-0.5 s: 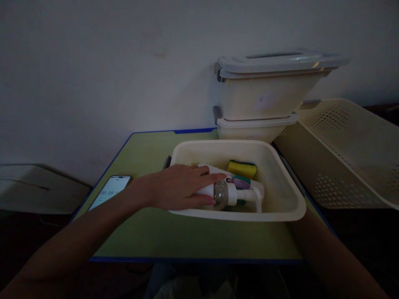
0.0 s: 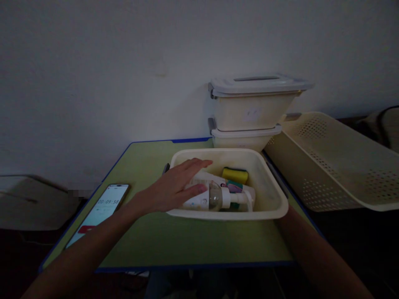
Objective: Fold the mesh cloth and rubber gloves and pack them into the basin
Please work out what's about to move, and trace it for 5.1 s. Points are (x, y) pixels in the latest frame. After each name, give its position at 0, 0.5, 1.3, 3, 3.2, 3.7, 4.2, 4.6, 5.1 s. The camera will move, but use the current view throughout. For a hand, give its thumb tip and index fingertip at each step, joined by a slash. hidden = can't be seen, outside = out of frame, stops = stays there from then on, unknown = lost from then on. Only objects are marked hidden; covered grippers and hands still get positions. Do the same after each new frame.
white lid with gray handle: (259, 81) (259, 81) (257, 82) (228, 149) (221, 163) (219, 173) (218, 177) stops
left hand: (207, 185)/(213, 164) (188, 109)/(190, 111) (226, 81)/(224, 87) unknown

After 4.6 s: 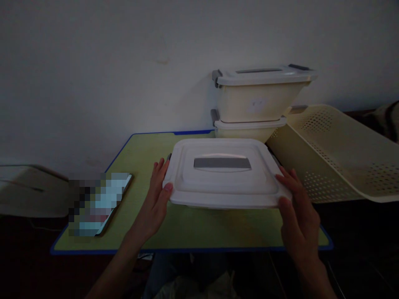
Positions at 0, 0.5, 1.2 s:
left hand: (171, 183)/(170, 161) (172, 182)/(172, 163) (184, 157)/(181, 137)
right hand: (280, 197)/(277, 175) (280, 199)/(276, 177) (265, 155)/(257, 142)

